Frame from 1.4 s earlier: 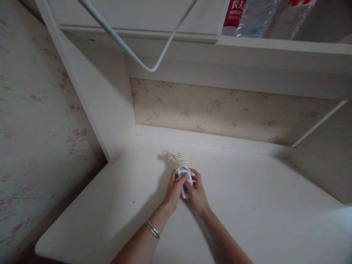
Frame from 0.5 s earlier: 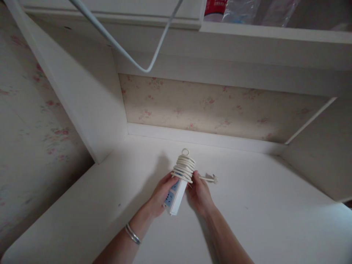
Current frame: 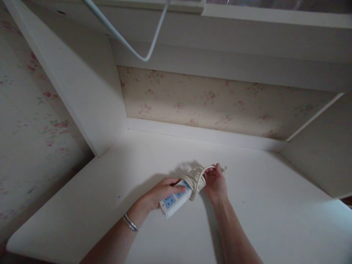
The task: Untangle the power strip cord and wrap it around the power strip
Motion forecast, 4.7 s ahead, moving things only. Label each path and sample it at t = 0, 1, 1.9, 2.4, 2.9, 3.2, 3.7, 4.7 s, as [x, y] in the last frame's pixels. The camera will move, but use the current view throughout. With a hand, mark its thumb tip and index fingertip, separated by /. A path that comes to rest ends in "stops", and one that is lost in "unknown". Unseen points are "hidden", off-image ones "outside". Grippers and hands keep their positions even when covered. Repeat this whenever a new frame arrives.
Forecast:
white power strip with blue sockets and cord: [183, 193] [182, 188] [176, 180] [182, 194] [172, 177] [175, 184] [172, 179] [179, 197]
left hand: [187, 189]/[188, 189] [185, 186]/[187, 178] [176, 172]/[173, 163] [185, 187]/[185, 178] [173, 168]/[176, 172] [178, 176]/[180, 179] [176, 172]/[178, 173] [181, 196]/[185, 191]
right hand: [217, 163]/[213, 168] [205, 164]/[200, 163] [191, 169]/[189, 174] [214, 164]/[214, 166] [193, 168]/[188, 174] [195, 167]/[192, 173] [211, 165]/[209, 167] [201, 167]/[199, 167]

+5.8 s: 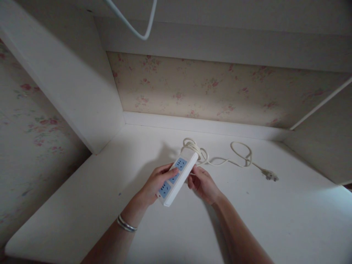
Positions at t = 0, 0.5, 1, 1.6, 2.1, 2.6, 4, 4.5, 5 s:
white power strip with blue sockets and cord: [178, 177] [182, 195] [168, 168] [157, 179] [174, 193] [168, 182] [168, 185] [161, 178] [116, 174]
left hand: [180, 170]/[183, 168] [183, 194]/[187, 191] [168, 162]/[170, 163] [152, 170]/[167, 170] [174, 190]/[178, 190] [173, 176]/[174, 177] unknown
right hand: [193, 166]/[188, 174] [210, 157]/[208, 156] [233, 156]/[231, 157] [232, 155]/[229, 155] [202, 163]/[192, 162] [229, 155]/[224, 158] [208, 158]/[204, 158] [233, 157]/[230, 161] [201, 161]/[198, 168]

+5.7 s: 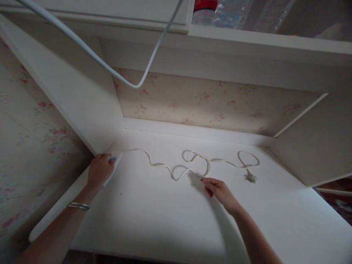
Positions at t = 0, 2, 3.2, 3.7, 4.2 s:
white power strip with blue sockets and cord: [110, 168] [102, 170] stops
left hand: [114, 159]/[115, 157] [152, 159]/[155, 153] [160, 148]/[159, 149] [158, 165]/[162, 156] [162, 161]/[161, 163]
right hand: [206, 180]/[203, 183] [224, 180]/[221, 173] [233, 184]/[231, 180] unknown

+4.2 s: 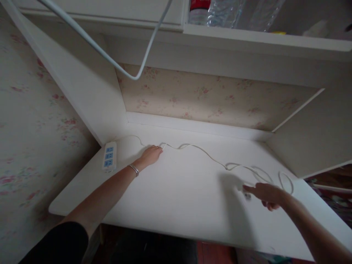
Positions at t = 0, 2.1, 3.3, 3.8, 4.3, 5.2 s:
white power strip with blue sockets and cord: [109, 157] [123, 169] [120, 168] [116, 174] [117, 173] [117, 176]
left hand: [162, 151]/[161, 154] [158, 158]/[162, 160] [159, 156]/[159, 159] [152, 153]/[154, 154] [152, 153]/[154, 154] [156, 160]/[159, 157]
right hand: [245, 191]/[255, 199] [157, 146]/[155, 147] [199, 157]/[198, 160] [216, 179]/[222, 188] [255, 184]/[252, 186] [157, 161]/[156, 157]

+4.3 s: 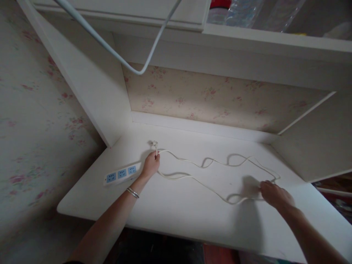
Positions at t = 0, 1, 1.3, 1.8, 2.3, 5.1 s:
white power strip with blue sockets and cord: [123, 174] [124, 177] [121, 178] [111, 170] [111, 167] [126, 168]
left hand: [158, 154]/[159, 155] [162, 161]/[165, 158] [165, 161]/[165, 164] [152, 147]/[149, 150] [149, 144]/[148, 144] [133, 155]/[134, 146]
right hand: [262, 188]/[259, 190] [164, 162]/[162, 158] [186, 159]/[187, 163] unknown

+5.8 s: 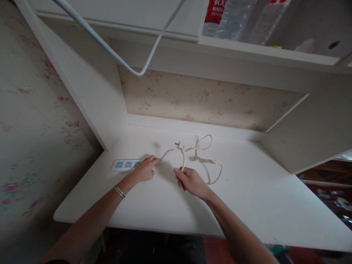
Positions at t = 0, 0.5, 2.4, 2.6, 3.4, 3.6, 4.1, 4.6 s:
white power strip with blue sockets and cord: [129, 165] [132, 169] [123, 174] [123, 173] [115, 175] [115, 174] [124, 175] [124, 176]
left hand: [151, 170]/[162, 161] [159, 169]/[164, 172] [162, 163]/[160, 165] [158, 159]/[155, 161] [143, 151]/[143, 152] [145, 152]/[145, 153] [154, 157]/[157, 155] [158, 161]/[159, 154]
right hand: [176, 168]/[178, 182] [161, 164]/[162, 170] [268, 139]/[268, 142] unknown

